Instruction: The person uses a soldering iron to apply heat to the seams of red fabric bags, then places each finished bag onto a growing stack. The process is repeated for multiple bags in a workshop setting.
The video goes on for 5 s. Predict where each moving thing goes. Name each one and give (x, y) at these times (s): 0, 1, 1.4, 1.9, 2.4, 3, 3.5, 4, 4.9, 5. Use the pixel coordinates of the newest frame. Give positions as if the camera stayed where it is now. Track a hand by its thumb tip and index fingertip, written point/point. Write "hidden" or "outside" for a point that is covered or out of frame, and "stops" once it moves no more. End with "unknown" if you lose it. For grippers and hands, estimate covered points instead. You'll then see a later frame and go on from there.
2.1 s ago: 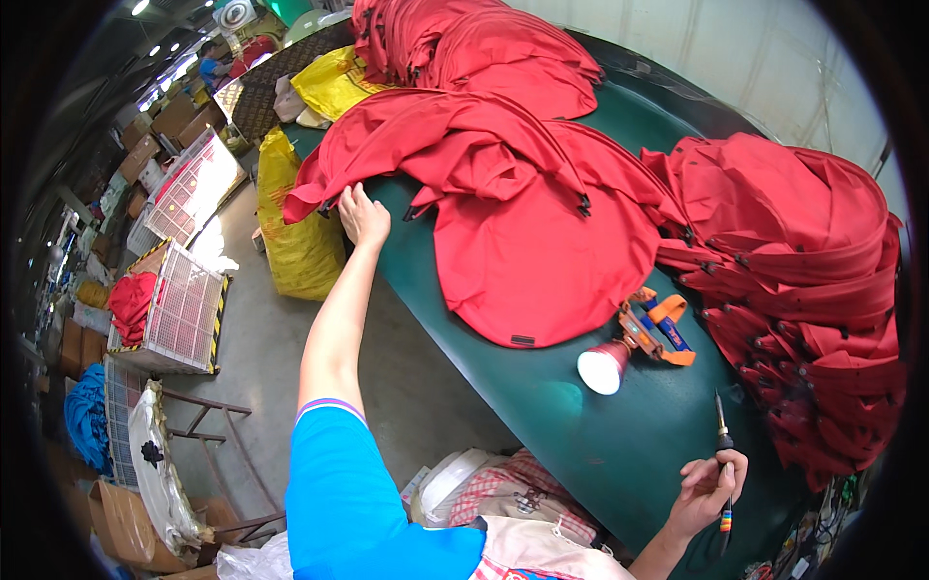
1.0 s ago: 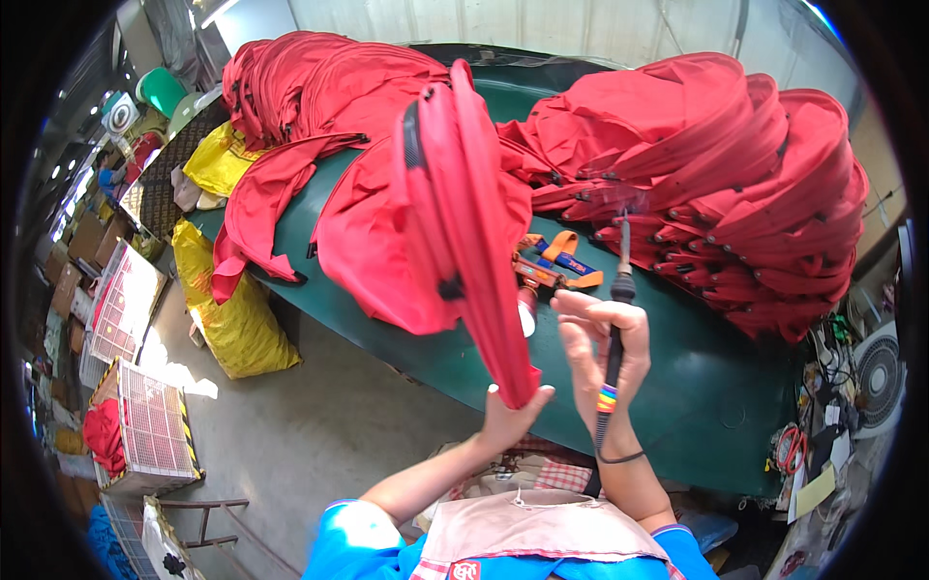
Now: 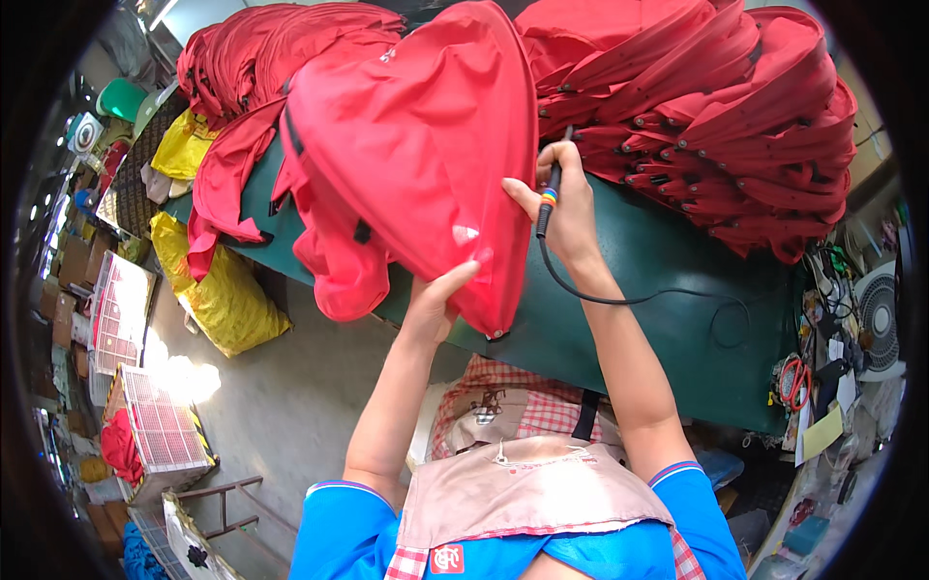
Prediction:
black corded soldering iron: (553, 181) (559, 349) (545, 335) (585, 246) (545, 279) (562, 342) (557, 304) (461, 28) (511, 111) (508, 109)
red fabric bag with bear print: (414, 159) (399, 175) (405, 170) (420, 172) (428, 160) (441, 168) (444, 171) (438, 225) (427, 175) (429, 181)
left hand: (471, 261)/(463, 229) (486, 267)/(465, 239) (486, 267)/(479, 250) (502, 277)/(485, 252) (452, 267)/(431, 238) (469, 247)/(437, 220) (480, 249)/(455, 226) (486, 395)/(484, 341) (394, 250)/(430, 228) (419, 256)/(440, 231)
right hand: (508, 181)/(545, 166) (536, 337)/(527, 314) (526, 316)/(517, 299) (549, 244)/(557, 228) (506, 276)/(535, 252) (538, 330)/(531, 299) (526, 288)/(505, 296) (459, 86)/(442, 42) (482, 113)/(485, 85) (474, 116)/(479, 86)

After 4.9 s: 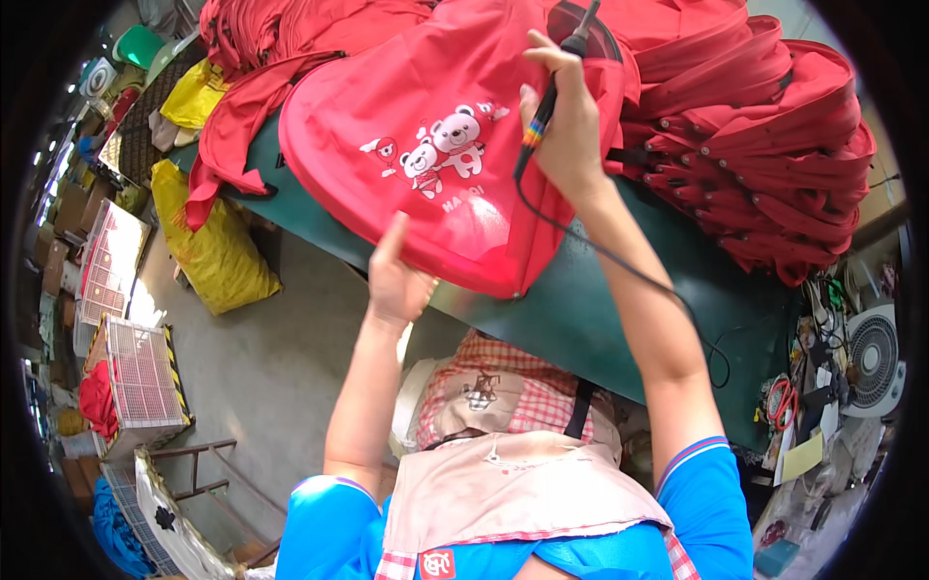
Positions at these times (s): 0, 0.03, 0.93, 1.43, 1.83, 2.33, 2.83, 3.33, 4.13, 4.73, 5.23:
black corded soldering iron: (555, 87) (552, 85) (578, 344) (579, 311) (604, 174) (539, 332) (571, 270) (735, 293) (740, 320) (694, 285) (665, 265)
red fabric bag with bear print: (450, 145) (451, 151) (481, 153) (490, 144) (452, 139) (503, 130) (498, 128) (557, 98) (684, 32) (692, 45) (692, 45)
red fabric bag with bear print: (307, 126) (307, 126) (307, 126) (307, 126) (307, 126) (307, 126) (307, 126) (307, 126) (307, 126) (307, 126) (374, 58)
left hand: (412, 211)/(451, 196) (437, 222)/(460, 200) (506, 240)/(492, 210) (508, 239)/(503, 221) (453, 225)/(454, 215) (486, 209)/(486, 209) (492, 217)/(470, 237) (594, 215)/(583, 178) (747, 99)/(742, 86) (292, 154)/(270, 147) (331, 96)/(327, 102)
right hand: (524, 86)/(534, 57) (516, 86)/(527, 57) (547, 325)/(542, 296) (548, 286)/(535, 284) (545, 177)/(571, 161) (516, 316)/(501, 300) (538, 254)/(518, 265) (749, 287)/(716, 273) (755, 313)/(731, 300) (706, 269)/(676, 265) (671, 259)/(644, 246)

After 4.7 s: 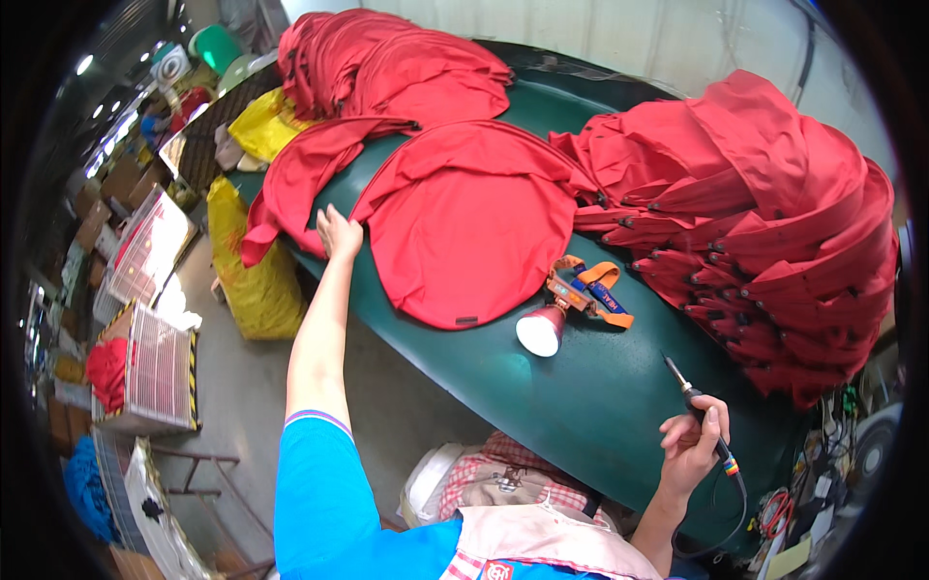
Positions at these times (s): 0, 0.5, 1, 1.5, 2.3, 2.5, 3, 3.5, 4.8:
black corded soldering iron: (704, 420) (681, 409) (641, 377) (640, 309) (586, 449) (581, 434) (611, 383) (622, 389) (602, 166)
red fabric bag with bear print: (467, 225) (452, 162) (510, 277) (490, 251) (477, 256) (485, 255) (512, 265) (522, 262) (518, 338)
left hand: (352, 221)/(331, 207) (405, 189)/(400, 194) (599, 415)/(584, 383) (509, 363)/(500, 324) (540, 359)/(535, 329) (546, 360)/(540, 330) (532, 378)/(524, 344) (533, 361)/(504, 318) (457, 493)/(475, 420)
right hand: (717, 408)/(691, 402) (686, 406)/(667, 389) (587, 359)/(623, 363) (594, 297)/(628, 300) (570, 437)/(566, 423) (573, 405)/(562, 395) (581, 357)/(595, 344) (608, 376)/(623, 366) (581, 195)/(586, 153)

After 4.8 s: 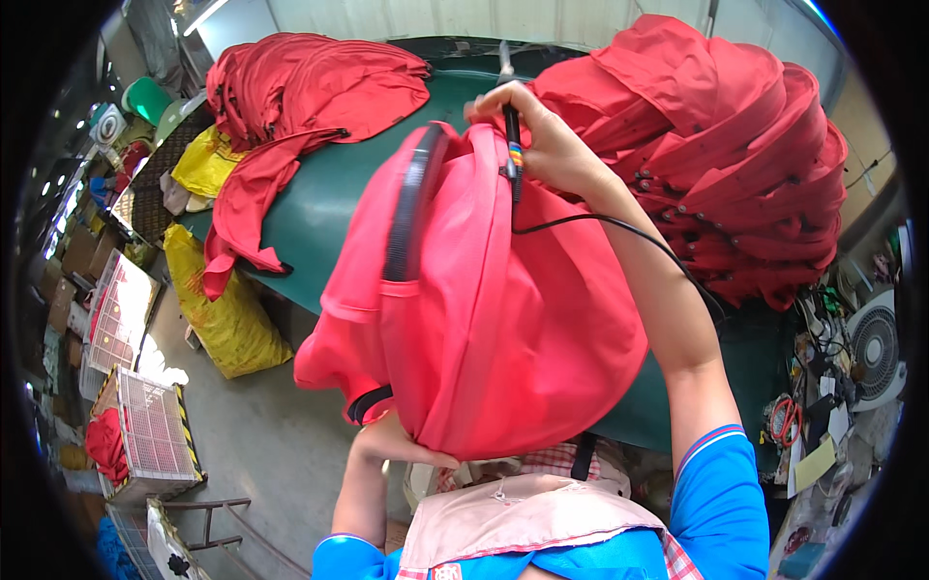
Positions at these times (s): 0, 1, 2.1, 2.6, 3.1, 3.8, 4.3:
black corded soldering iron: (511, 116) (529, 186) (561, 357) (576, 258) (530, 395) (656, 337) (726, 358)
red fabric bag with bear print: (472, 297) (443, 222) (469, 231) (452, 224) (484, 211) (502, 213) (545, 166)
left hand: (447, 461)/(447, 384) (497, 333)/(481, 292) (495, 320)/(483, 294) (440, 309)/(437, 294) (469, 276)/(468, 279) (485, 277)/(471, 269) (562, 198)/(550, 198)
right hand: (497, 147)/(493, 108) (485, 203)/(513, 177) (536, 344)/(522, 344) (547, 262)/(561, 257) (511, 389)/(501, 372) (655, 327)/(627, 319) (732, 356)/(714, 339)

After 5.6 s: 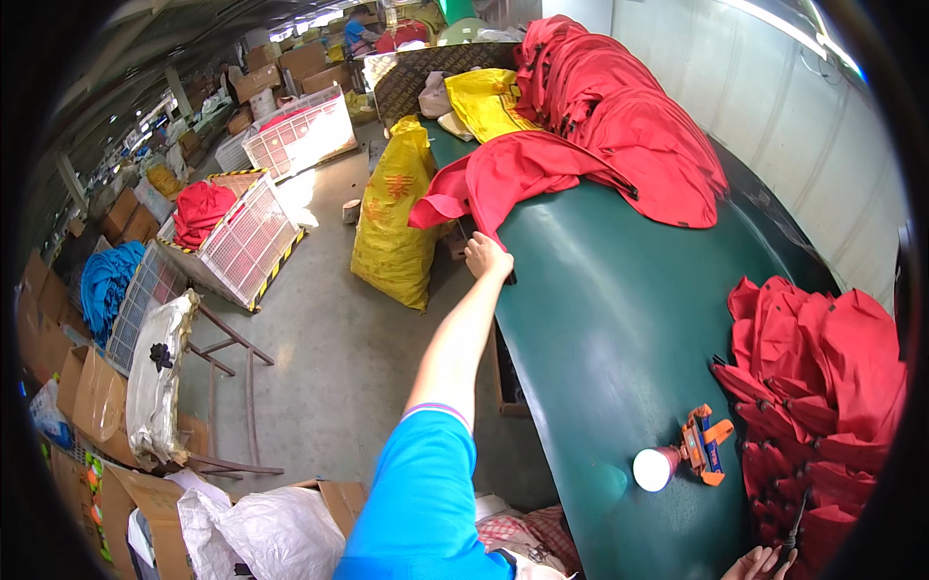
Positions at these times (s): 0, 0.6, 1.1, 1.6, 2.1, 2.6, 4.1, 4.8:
black corded soldering iron: (784, 555) (751, 548) (736, 533) (760, 486) outside (646, 578) (699, 569) (653, 577)
red fabric bag with bear print: (515, 171) (527, 255) (692, 456) (705, 437) (684, 410) (688, 411) (694, 444) (705, 452)
left hand: (509, 253)/(483, 238) (590, 330)/(577, 338) (651, 523)/(659, 499) (654, 513)/(668, 484) (659, 491)/(670, 457) (655, 490)/(666, 456) (653, 486)/(653, 434) (680, 495)/(685, 462)
right hand: (787, 569)/(795, 554) (758, 552)/(755, 532) (715, 509)/(732, 529) (749, 459)/(759, 481) outside/(682, 576) (647, 563)/(654, 548) (699, 548)/(711, 545) (664, 553)/(659, 540)

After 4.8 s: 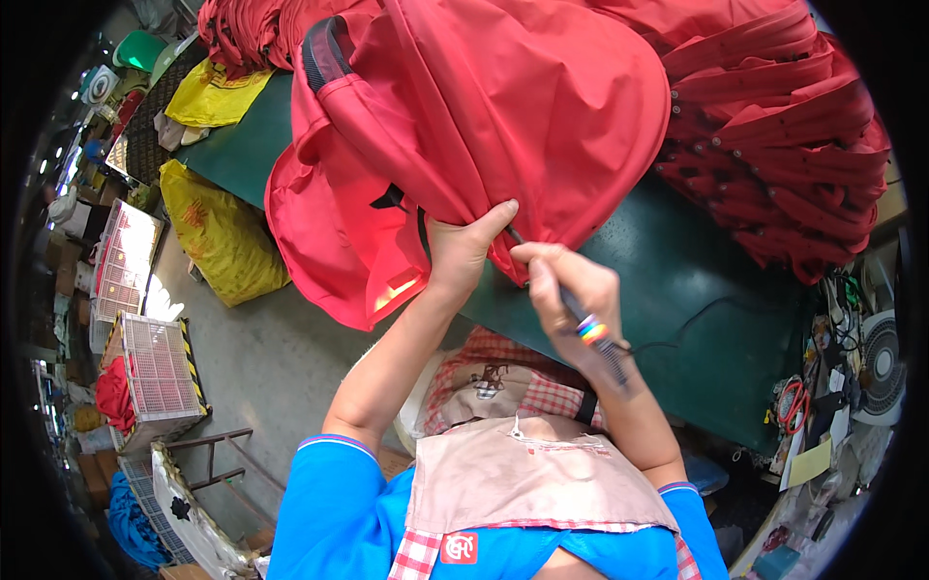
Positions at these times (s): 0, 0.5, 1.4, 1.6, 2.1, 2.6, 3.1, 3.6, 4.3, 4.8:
black corded soldering iron: (563, 297) outside (719, 47) (626, 57) (614, 92) (622, 306) (548, 342) (610, 256) (542, 341) (600, 316)
red fabric bag with bear print: (457, 138) (409, 197) (420, 78) (431, 130) (463, 108) (469, 127) (470, 136) (485, 129) (486, 123) (496, 124)
left hand: (512, 201)/(490, 173) (471, 349)/(464, 267) (444, 209)/(460, 171) (380, 207)/(411, 174) (523, 255)/(499, 191) (489, 243)/(476, 205) (488, 236)/(477, 206) (507, 235)/(497, 207) (478, 198)/(477, 192) (495, 208)/(488, 207)
right hand: (541, 262)/(524, 255) (570, 23)/outside (658, 17)/outside (574, 55)/(591, 26) (557, 104)/(570, 80) (598, 317)/(599, 254) (528, 323)/(514, 303) (541, 267)/(565, 243) (523, 324)/(502, 301) (563, 293)/(546, 288)

